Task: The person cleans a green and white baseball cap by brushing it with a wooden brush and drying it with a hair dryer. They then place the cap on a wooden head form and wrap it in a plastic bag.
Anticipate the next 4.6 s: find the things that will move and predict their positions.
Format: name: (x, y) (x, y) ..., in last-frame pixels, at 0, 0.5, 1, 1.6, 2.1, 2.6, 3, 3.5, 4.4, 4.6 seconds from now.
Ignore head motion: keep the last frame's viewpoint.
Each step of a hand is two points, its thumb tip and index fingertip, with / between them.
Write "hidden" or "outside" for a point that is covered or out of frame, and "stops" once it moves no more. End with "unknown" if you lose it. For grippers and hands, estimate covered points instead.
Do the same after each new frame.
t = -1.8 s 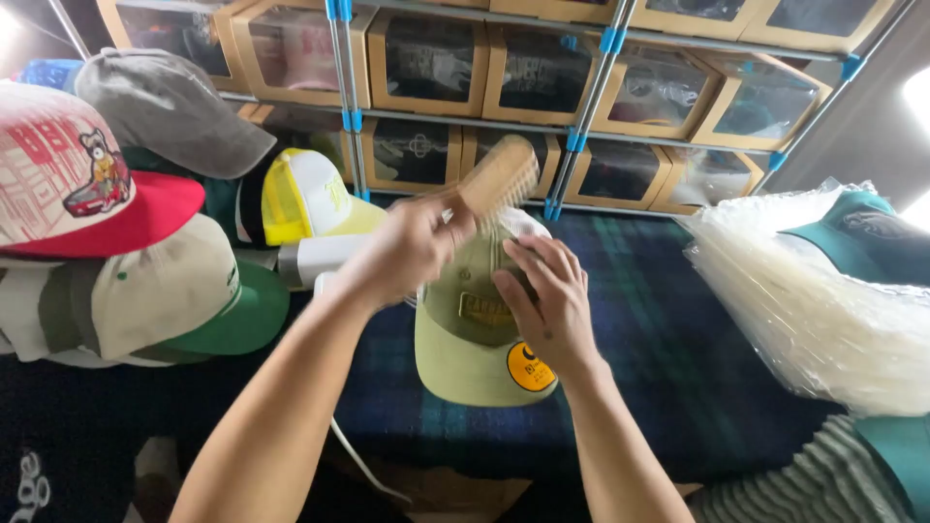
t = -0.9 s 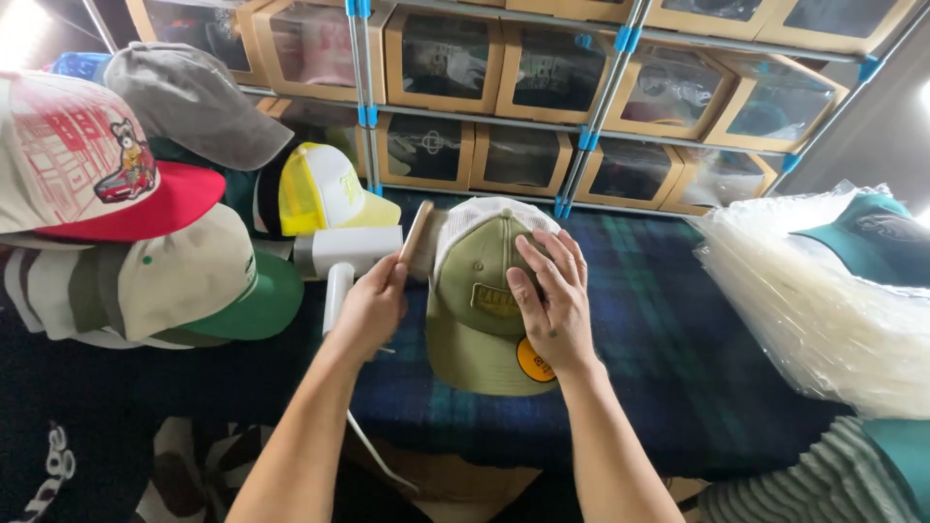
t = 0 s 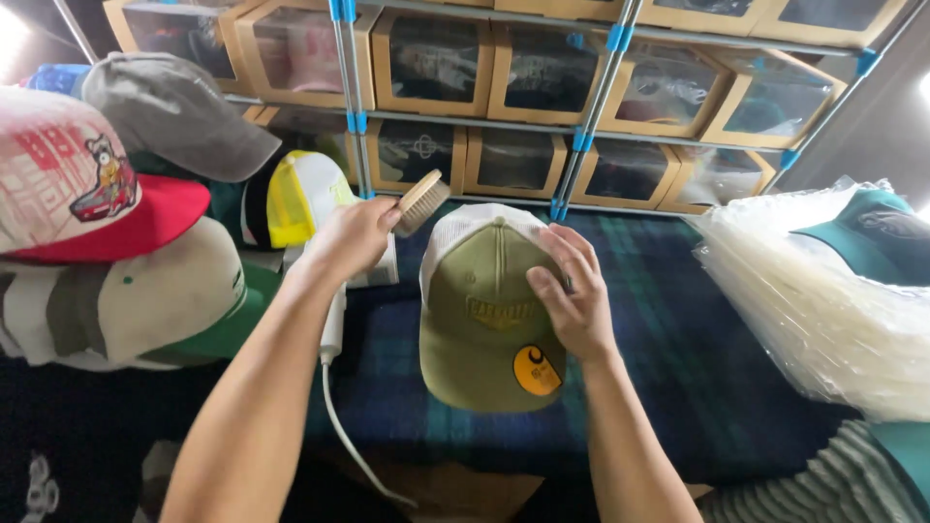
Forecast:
wooden brush: (414, 203) (515, 192) (500, 187) (440, 196) (423, 223) (407, 247) (393, 298) (454, 209) (520, 176) (490, 182)
olive green and white baseball cap: (491, 308) (487, 317) (488, 320) (489, 317) (489, 319) (492, 311) (490, 311) (491, 315) (473, 294) (486, 301)
left hand: (395, 210)/(401, 212) (489, 179)/(496, 186) (471, 175)/(471, 185) (407, 197)/(423, 196) (397, 246)/(402, 253) (385, 250)/(390, 260) (384, 330)/(382, 308) (429, 232)/(444, 216) (517, 292)/(505, 258) (480, 297)/(449, 252)
right hand: (533, 271)/(541, 238) (557, 249)/(546, 236) (559, 259)/(546, 245) (557, 258)/(544, 243) (564, 261)/(556, 243) (517, 222)/(506, 206) (520, 221)/(508, 213) (519, 229)/(503, 231) (524, 231)/(555, 165) (523, 224)/(517, 189)

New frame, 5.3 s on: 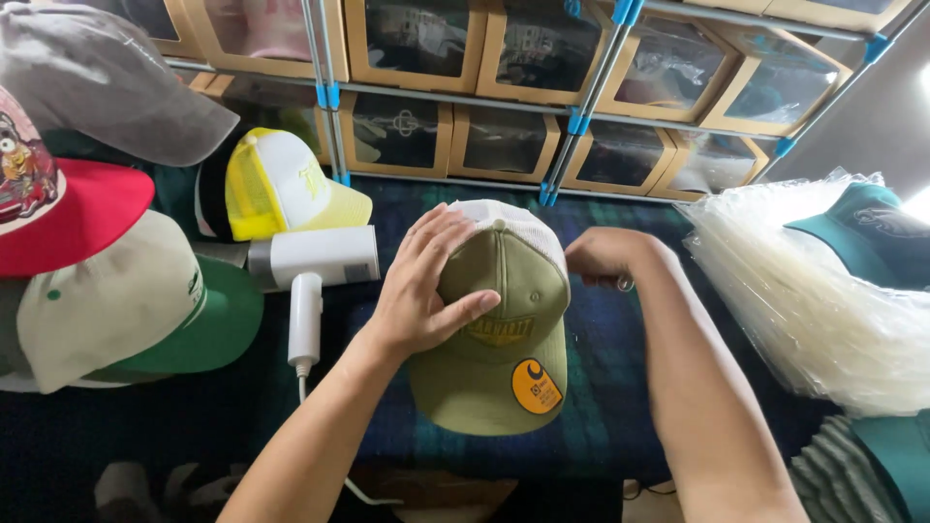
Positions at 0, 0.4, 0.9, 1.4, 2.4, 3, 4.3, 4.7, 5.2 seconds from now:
wooden brush: (544, 204) (568, 218) (524, 344) (518, 405) (595, 335) (496, 343) (542, 273) (568, 283) (429, 402)
left hand: (502, 301)/(479, 223) (489, 292)/(457, 220) (484, 287)/(456, 231) (431, 416)/(452, 384) (450, 417)/(478, 397) (451, 414)/(479, 398) (452, 415)/(461, 392) (448, 413)/(458, 399) (492, 460)/(498, 415)
right hand: (557, 256)/(560, 268) (601, 242)/(593, 222) (560, 377)/(557, 343) (553, 423)/(551, 405) (618, 357)/(622, 336) (531, 378)/(547, 373) (567, 314)/(571, 317) (587, 324)/(567, 344) (494, 479)/(486, 427)

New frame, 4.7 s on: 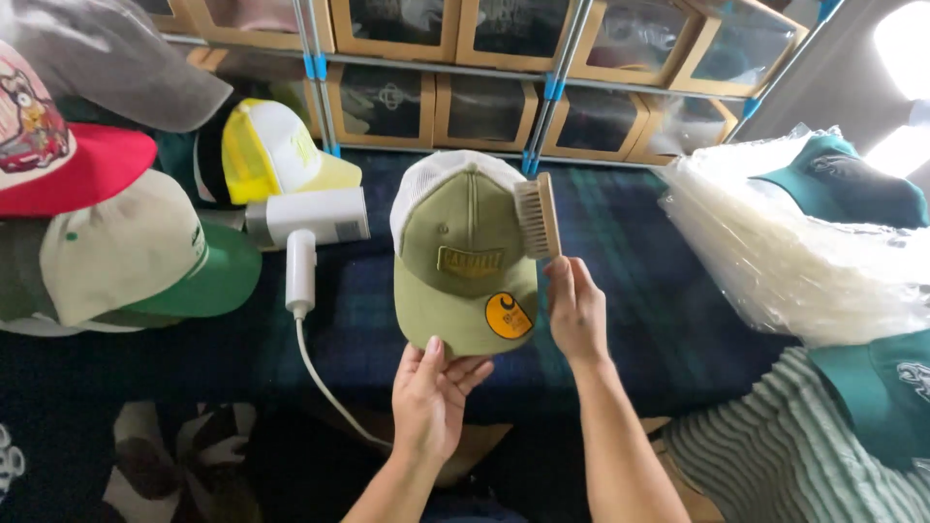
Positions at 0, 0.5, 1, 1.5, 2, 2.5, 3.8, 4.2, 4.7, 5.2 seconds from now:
wooden brush: (543, 225) (415, 314) (460, 214) (378, 178) (375, 272) (328, 212) (443, 324) (447, 314) (355, 204) (423, 243)
left hand: (436, 339)/(446, 330) (471, 359)/(478, 327) (441, 248)/(441, 258) (366, 208)/(345, 233) (339, 277)/(332, 266) (292, 232)/(282, 222) (408, 329)/(395, 334) (413, 312)/(392, 318) (366, 253)/(379, 265) (415, 291)/(432, 278)
right hand: (562, 260)/(546, 282) (474, 378)/(466, 333) (515, 179)/(500, 167) (487, 161)/(476, 157) (486, 158)/(475, 151) (490, 159)/(479, 150) (484, 160)/(473, 154) (479, 161)/(468, 153) (485, 222)/(479, 220) (465, 303)/(449, 260)

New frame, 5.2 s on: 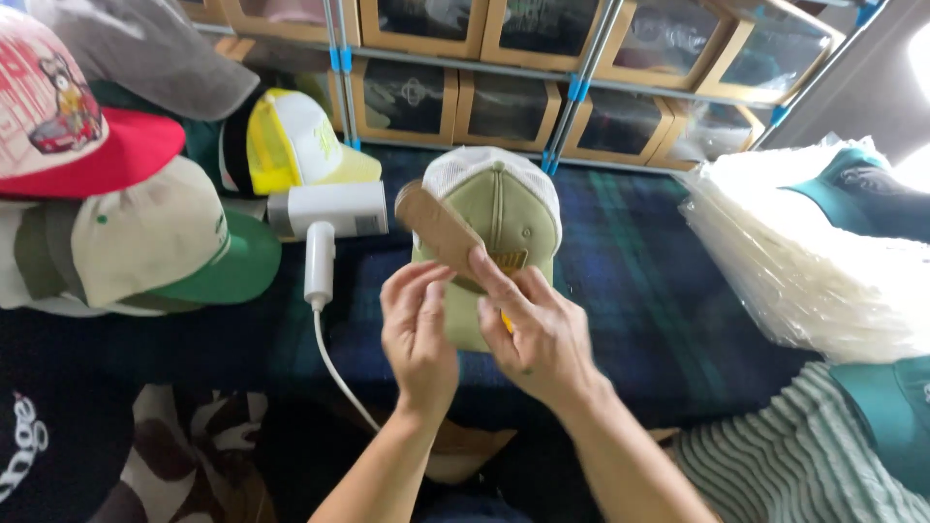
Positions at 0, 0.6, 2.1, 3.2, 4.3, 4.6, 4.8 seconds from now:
wooden brush: (448, 237) (559, 210) (635, 309) stops
white handheld steamer dryer: (327, 214) (327, 214) (327, 214) (321, 153) (568, 37) (532, 15) outside
left hand: (436, 285)/(452, 272) (433, 183)/(441, 160) (447, 137)/(462, 169) (334, 212)/(314, 202) (515, 94)/(512, 90) (474, 81)/(469, 77) (438, 93)/(430, 81)
right hand: (485, 299)/(472, 255) (563, 222)/(552, 223) (554, 189)/(548, 182) (570, 160)/(538, 163) (528, 192)/(528, 161) (541, 187)/(529, 170) (542, 186)/(531, 167)

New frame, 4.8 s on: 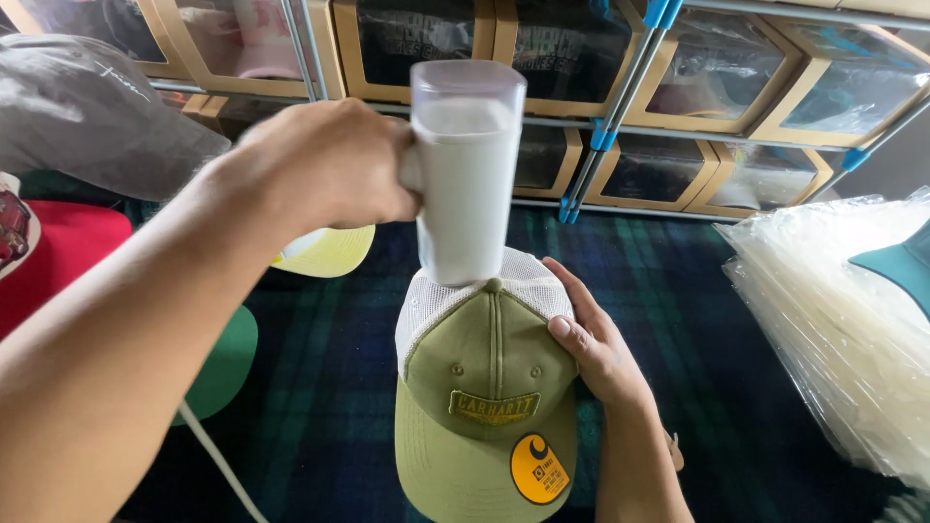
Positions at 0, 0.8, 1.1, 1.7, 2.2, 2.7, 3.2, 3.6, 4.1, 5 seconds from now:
white handheld steamer dryer: (465, 174) (440, 193) (518, 184) (327, 226) (396, 214) (270, 282) (283, 301) (289, 259) (312, 236) (321, 271)
left hand: (412, 215)/(405, 188) (399, 227)/(370, 198) (464, 205)/(445, 180) (330, 265)/(296, 238) (379, 229)/(376, 206) (302, 326)/(277, 307) (328, 329)/(315, 337) (327, 312)/(287, 295) (326, 282)/(304, 251) (328, 307)/(318, 322)
right hand: (553, 322)/(542, 262) (548, 324)/(541, 260) (548, 324)/(540, 262) (555, 317)/(537, 261) (555, 319)/(529, 257) (561, 307)/(533, 261) (557, 293)/(529, 261) (544, 302)/(514, 258) (553, 300)/(517, 261) (554, 296)/(515, 253)

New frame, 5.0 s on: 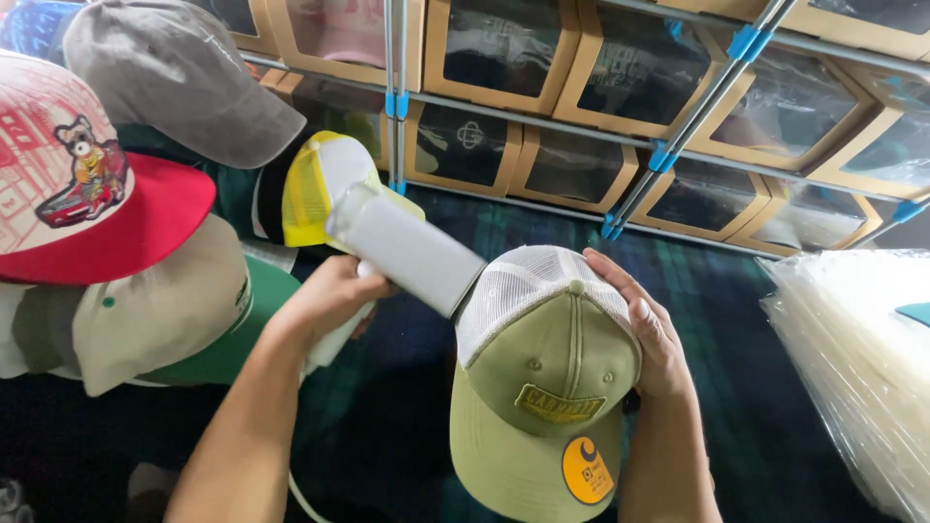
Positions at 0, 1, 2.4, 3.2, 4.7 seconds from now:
white handheld steamer dryer: (404, 253) (568, 164) (772, 275) (638, 197) (711, 239)
left hand: (390, 289)/(378, 303) (526, 179)/(520, 158) (536, 242)/(545, 243) (482, 247)/(519, 256) (477, 245)/(518, 249)
right hand: (630, 303)/(581, 258) (640, 298)/(600, 265) (811, 374)/(790, 337) (701, 244)/(686, 190) (763, 286)/(751, 271)

